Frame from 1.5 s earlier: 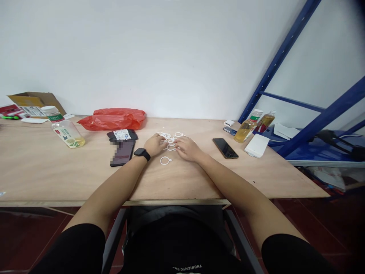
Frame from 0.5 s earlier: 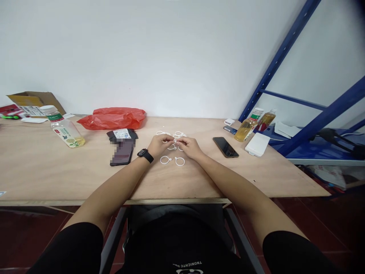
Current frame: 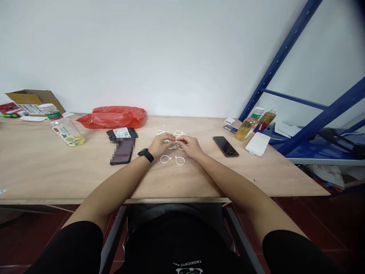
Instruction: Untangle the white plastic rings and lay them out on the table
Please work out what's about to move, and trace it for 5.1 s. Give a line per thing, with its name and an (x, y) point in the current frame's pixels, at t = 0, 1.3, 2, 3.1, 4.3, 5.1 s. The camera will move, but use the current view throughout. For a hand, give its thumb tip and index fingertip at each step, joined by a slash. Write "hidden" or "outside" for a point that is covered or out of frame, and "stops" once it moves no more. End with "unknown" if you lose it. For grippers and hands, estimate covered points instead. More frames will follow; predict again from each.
white plastic ring: (173, 144) (172, 161) stops
white plastic ring: hidden (171, 144) (171, 150) (172, 169) stops
white plastic ring: hidden hidden (181, 147) (174, 144) (174, 152) (175, 157)
left hand: (177, 142)/(175, 141) (175, 148)/(175, 143) (172, 151)/(174, 152) (177, 146)/(176, 141) (174, 147)/(175, 148) (178, 153)/(173, 156)
right hand: (177, 142)/(176, 141) (175, 146)/(173, 145) (180, 139)/(177, 141) (179, 144)/(176, 142) (183, 140)/(181, 140) (193, 146)/(189, 146)

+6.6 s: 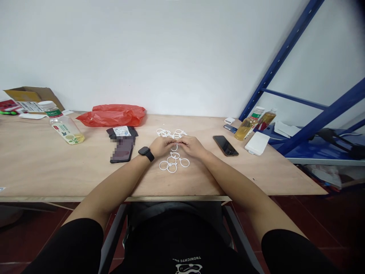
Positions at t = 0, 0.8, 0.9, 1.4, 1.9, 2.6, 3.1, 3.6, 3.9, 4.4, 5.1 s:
white plastic ring: (173, 147) (169, 150) (169, 150) (164, 155) (164, 155) hidden hidden hidden hidden hidden hidden
white plastic ring: hidden (191, 147) (191, 148) (177, 143) (172, 147) (170, 156) hidden hidden hidden hidden hidden
white plastic ring: hidden hidden hidden hidden hidden (182, 142) (179, 143) (173, 142) (172, 142) (173, 144) (169, 147)
left hand: (175, 144)/(178, 144) (169, 148)/(169, 149) (169, 148)/(168, 151) (178, 146)/(179, 143) (178, 143)/(176, 143) (172, 153)/(173, 155) (172, 143)/(174, 140) (173, 146)/(175, 140) (173, 146)/(175, 141) (171, 146)/(173, 144) (175, 148)/(169, 148)
right hand: (179, 144)/(175, 144) (199, 145)/(193, 143) (198, 147)/(193, 145) (181, 145)/(178, 144) (177, 143)/(177, 144) (189, 141)/(186, 139) (187, 143)/(182, 140) (176, 144)/(175, 144) (176, 142)/(174, 143) (177, 142)/(174, 141) (181, 146)/(186, 146)

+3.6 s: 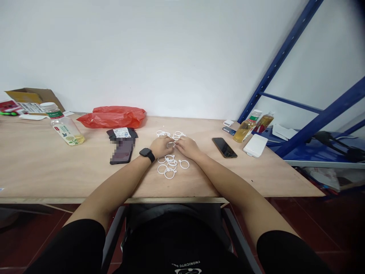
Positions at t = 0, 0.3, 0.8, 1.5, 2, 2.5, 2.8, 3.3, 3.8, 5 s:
white plastic ring: hidden hidden hidden (180, 145) (172, 147) (171, 148) (170, 151) hidden hidden hidden
white plastic ring: hidden hidden hidden hidden hidden hidden (187, 143) (182, 143) (178, 143) (177, 144)
left hand: (172, 147)/(175, 142) (172, 147)/(174, 143) (170, 148)/(172, 146) (174, 149)/(169, 150) (175, 150)/(176, 144) (171, 149)/(174, 146) (173, 150)/(172, 149) (177, 151)/(173, 151) (175, 148)/(174, 144) (176, 146)/(175, 147)
right hand: (175, 146)/(175, 145) (175, 144)/(174, 145) (176, 143)/(174, 143) (180, 148)/(185, 148) (177, 146)/(176, 145) (185, 139)/(183, 140) (194, 142)/(188, 139) (186, 144)/(184, 144) (184, 143)/(181, 144) (179, 147)/(175, 139)

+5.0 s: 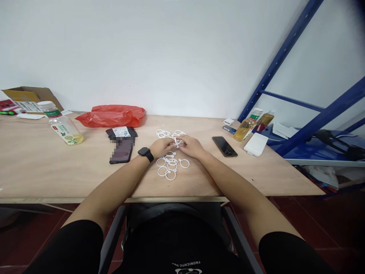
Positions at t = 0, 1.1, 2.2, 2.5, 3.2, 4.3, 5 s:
white plastic ring: (177, 143) (175, 143) (172, 141) (168, 145) (161, 154) hidden hidden
white plastic ring: hidden (182, 143) (179, 143) (179, 144) (181, 148) (184, 156) (184, 156)
white plastic ring: hidden hidden hidden hidden (166, 140) (175, 142) (172, 145)
left hand: (177, 146)/(175, 146) (175, 147)/(173, 146) (176, 142)/(176, 143) (176, 142)/(175, 143) (168, 138)/(167, 138) (174, 146)/(174, 147) (176, 148)/(175, 141)
right hand: (179, 146)/(175, 138) (186, 139)/(184, 138) (181, 141)/(178, 138) (177, 145)/(174, 141) (178, 150)/(177, 148) (180, 143)/(177, 142) (178, 145)/(175, 144)

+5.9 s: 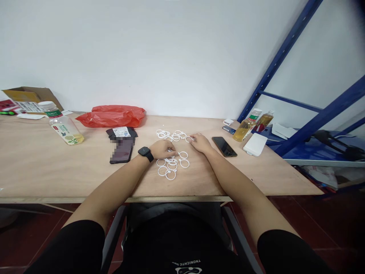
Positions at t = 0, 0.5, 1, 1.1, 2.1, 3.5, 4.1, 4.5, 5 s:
white plastic ring: (189, 139) (179, 145) (176, 148) (175, 149) (175, 146) hidden hidden hidden hidden
left hand: (177, 154)/(175, 153) (176, 147)/(175, 144) (176, 148)/(174, 145) (177, 148)/(175, 144) (173, 145)/(176, 143) (176, 145)/(175, 142) (177, 144)/(175, 142) (175, 142)/(175, 143) (174, 141)/(173, 143)
right hand: (190, 141)/(189, 137) (182, 148)/(180, 145) (182, 148)/(179, 147) (180, 148)/(178, 148) (176, 144)/(172, 144) (183, 141)/(182, 140) (177, 144)/(176, 144) (176, 145)/(174, 144) (178, 142)/(175, 142)

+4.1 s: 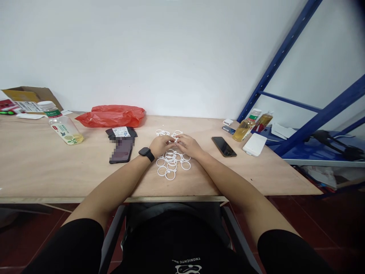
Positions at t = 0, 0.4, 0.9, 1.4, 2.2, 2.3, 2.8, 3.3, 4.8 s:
white plastic ring: (175, 141) (174, 141) (174, 141) (170, 149) hidden hidden hidden hidden hidden
white plastic ring: hidden hidden hidden (184, 140) (172, 145) (172, 145) (171, 146) (169, 149) hidden
left hand: (176, 144)/(175, 142) (175, 142)/(175, 143) (174, 141)/(173, 143) (172, 152)/(173, 152) (174, 147)/(176, 141) (173, 147)/(175, 142) (172, 148)/(173, 147) (174, 150)/(175, 151) (175, 140)/(175, 140)
right hand: (177, 144)/(175, 144) (176, 145)/(173, 144) (177, 142)/(175, 142) (192, 140)/(187, 135) (177, 144)/(174, 144) (176, 144)/(173, 143) (176, 146)/(171, 146) (180, 141)/(178, 138) (176, 142)/(173, 139)

